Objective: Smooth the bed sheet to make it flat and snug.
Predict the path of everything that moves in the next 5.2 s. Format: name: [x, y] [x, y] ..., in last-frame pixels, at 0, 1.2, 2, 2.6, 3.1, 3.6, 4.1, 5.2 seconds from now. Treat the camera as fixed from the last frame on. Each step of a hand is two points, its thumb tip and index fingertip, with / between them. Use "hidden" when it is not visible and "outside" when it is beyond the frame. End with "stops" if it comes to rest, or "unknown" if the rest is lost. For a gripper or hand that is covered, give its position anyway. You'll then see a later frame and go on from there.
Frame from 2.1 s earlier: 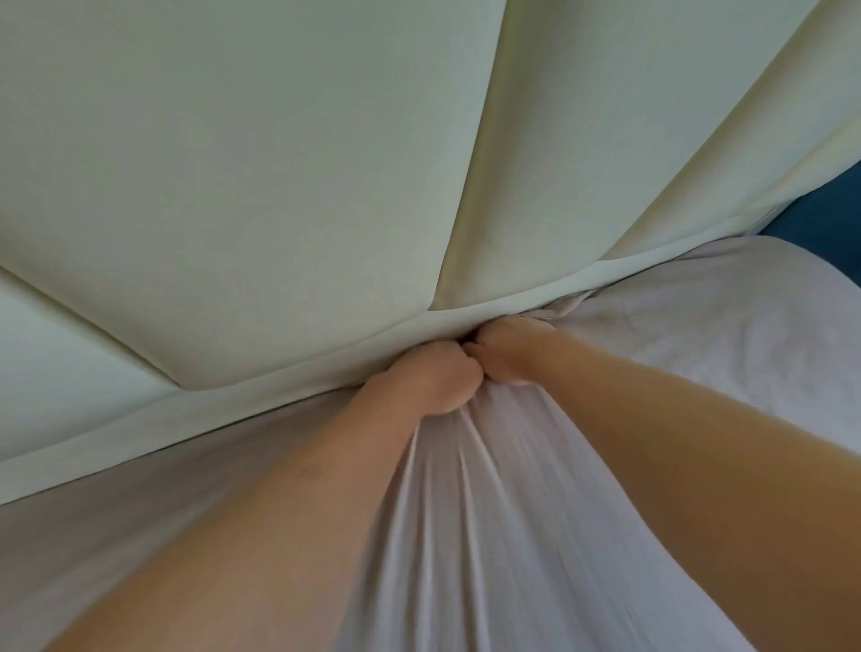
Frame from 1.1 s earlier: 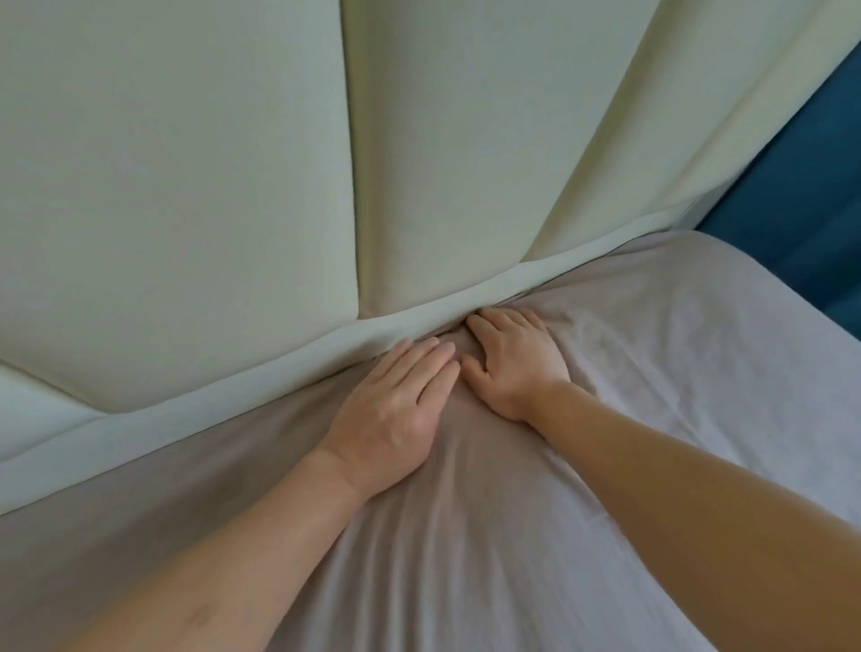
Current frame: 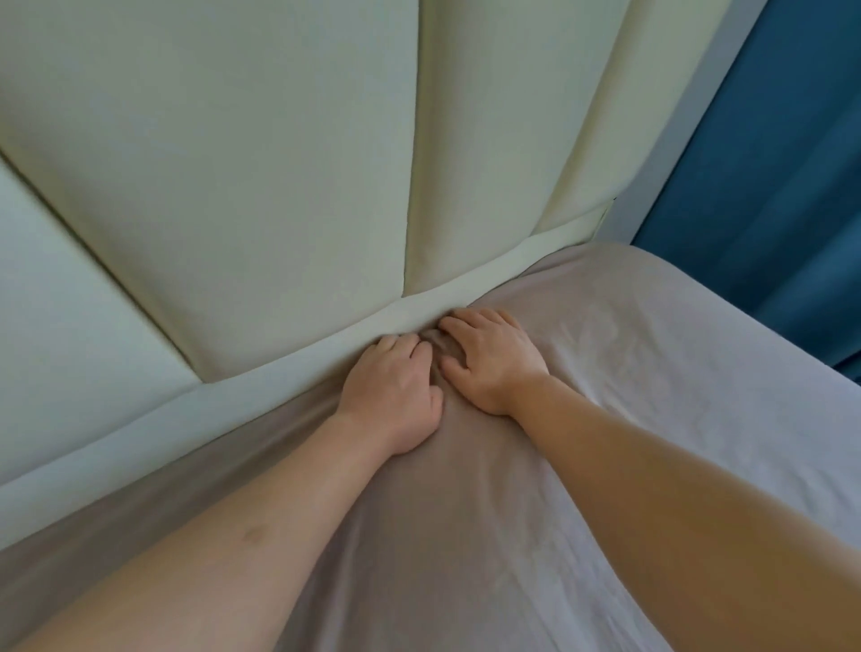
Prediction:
pale mauve bed sheet: [498, 491] [529, 455] outside outside outside outside hidden hidden
left hand: [429, 380]/[419, 362] [498, 332]/[494, 323] [251, 534]/[253, 450] outside outside outside unknown
right hand: [442, 351]/[442, 328] [514, 294]/[529, 280] [301, 450]/[325, 393] outside outside outside outside unknown

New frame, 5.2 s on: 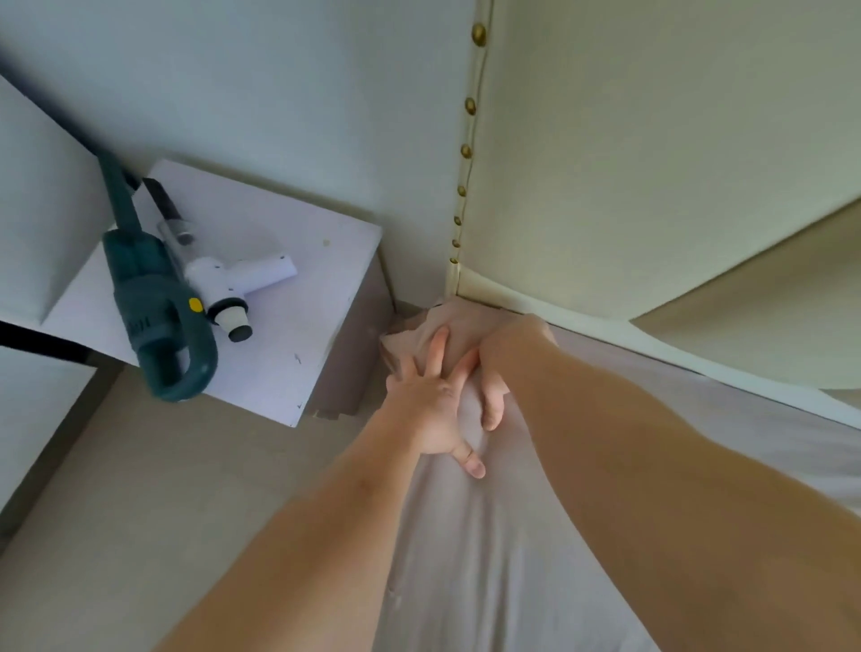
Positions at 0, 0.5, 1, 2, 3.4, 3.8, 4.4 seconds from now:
pale mauve bed sheet: [525, 518] [534, 476] [534, 463] [549, 443] [561, 483] [559, 430] [479, 510]
right hand: [499, 391]/[510, 363] [478, 416]/[485, 380] [483, 416]/[507, 381] [480, 351]/[502, 343] [407, 320]/[413, 315] [427, 321]/[415, 314] [412, 325]/[423, 327]

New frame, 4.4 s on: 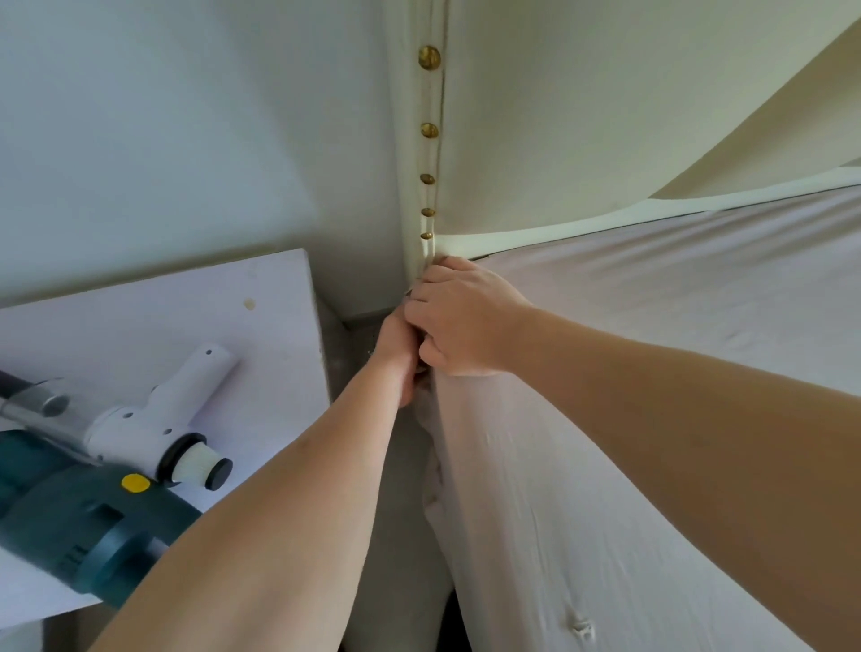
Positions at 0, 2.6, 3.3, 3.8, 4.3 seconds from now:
pale mauve bed sheet: [605, 477] [592, 468] [596, 507] [611, 491] [606, 554]
left hand: [418, 307]/[442, 308] [421, 350]/[431, 354] unknown
right hand: [415, 336]/[421, 330] [421, 333]/[431, 321] [418, 375]/[438, 379] [427, 383]/[453, 385] [428, 407]/[433, 408]

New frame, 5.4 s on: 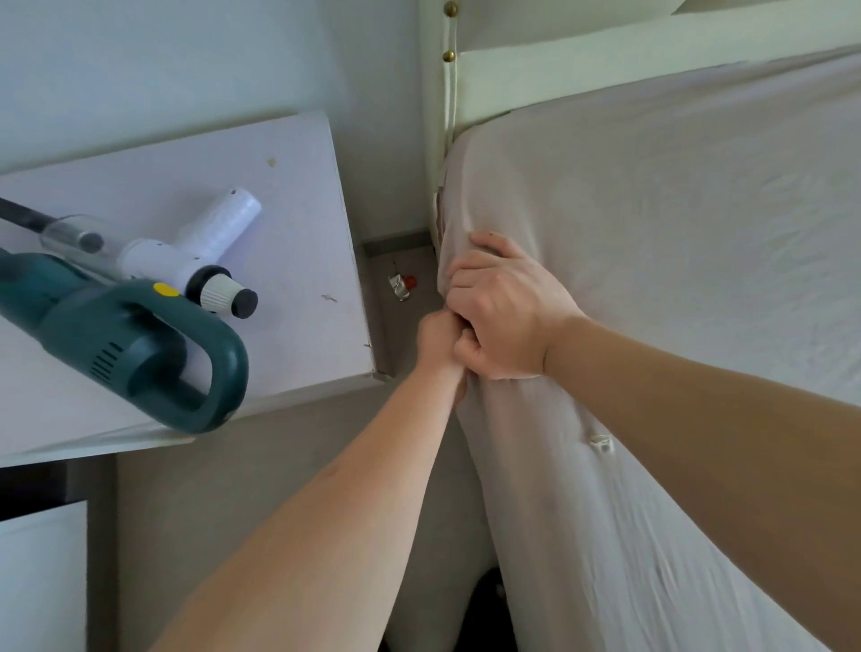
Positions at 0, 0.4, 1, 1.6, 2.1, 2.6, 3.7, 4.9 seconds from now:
pale mauve bed sheet: [659, 329] [682, 422] [644, 405] [660, 381] [651, 454] [702, 461] [711, 530] [750, 603]
right hand: [464, 329]/[469, 328] [470, 317]/[496, 313] [461, 317]/[483, 318] [475, 320]/[502, 311] [466, 319]/[474, 303] [486, 429]/[479, 360] [509, 478]/[545, 458] outside

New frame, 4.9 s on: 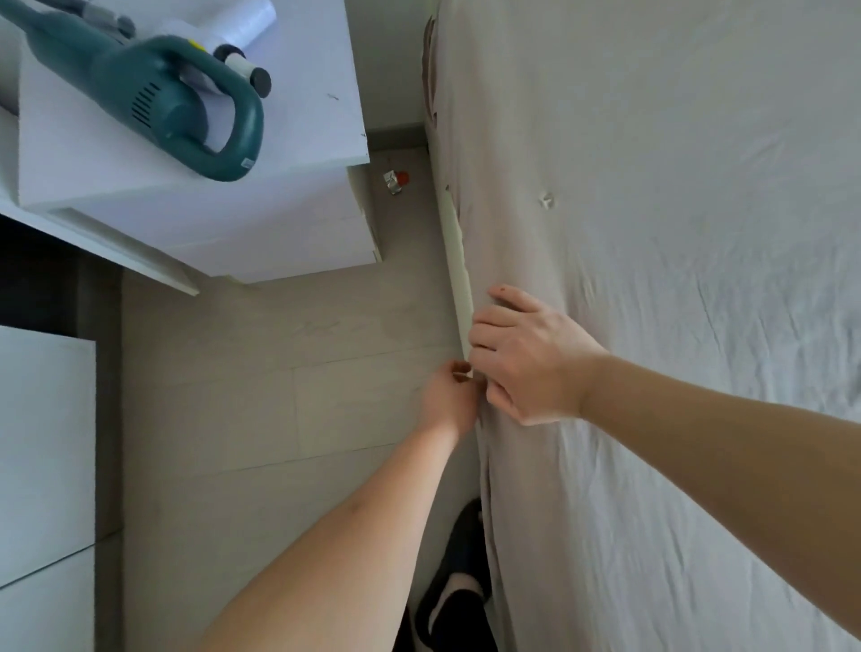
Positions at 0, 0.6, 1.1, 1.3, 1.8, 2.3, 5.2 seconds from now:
pale mauve bed sheet: [652, 323] [662, 364] [675, 367] [667, 388] [723, 512] [704, 508] [702, 622]
left hand: [480, 383]/[478, 380] [503, 397]/[515, 396] [502, 450]/[469, 509] [496, 441]/[503, 463] [447, 498]/[450, 507] [504, 467]/[504, 480] [539, 591]/[562, 578]
right hand: [489, 378]/[495, 371] [508, 457]/[546, 447] [515, 447]/[553, 439] [509, 441]/[518, 422] [541, 481]/[547, 425] [536, 484]/[543, 430] [542, 609]/[587, 572]

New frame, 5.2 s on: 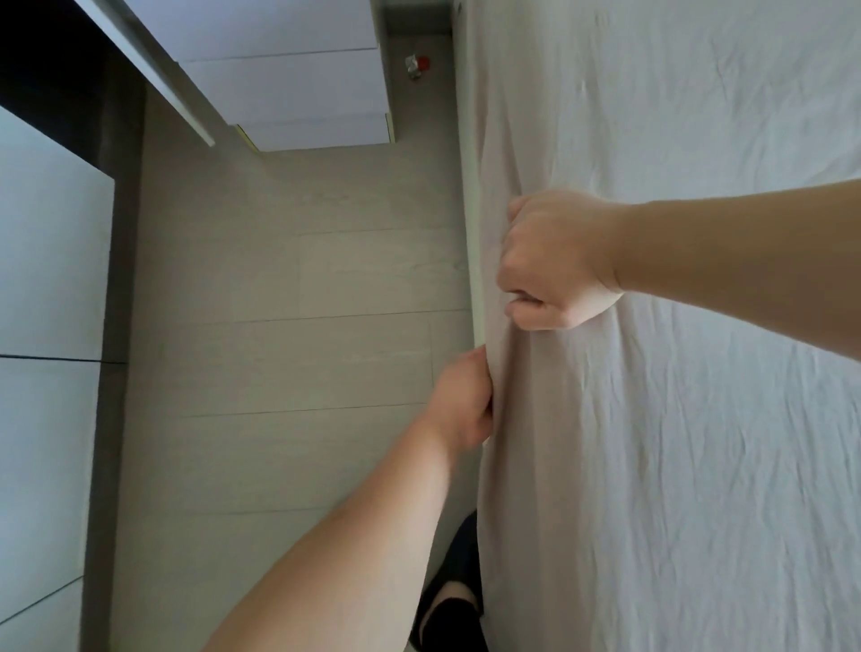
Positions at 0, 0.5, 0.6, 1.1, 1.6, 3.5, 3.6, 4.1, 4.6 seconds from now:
pale mauve bed sheet: [659, 343] [661, 335] [662, 334] [664, 327] [742, 110] outside outside outside outside

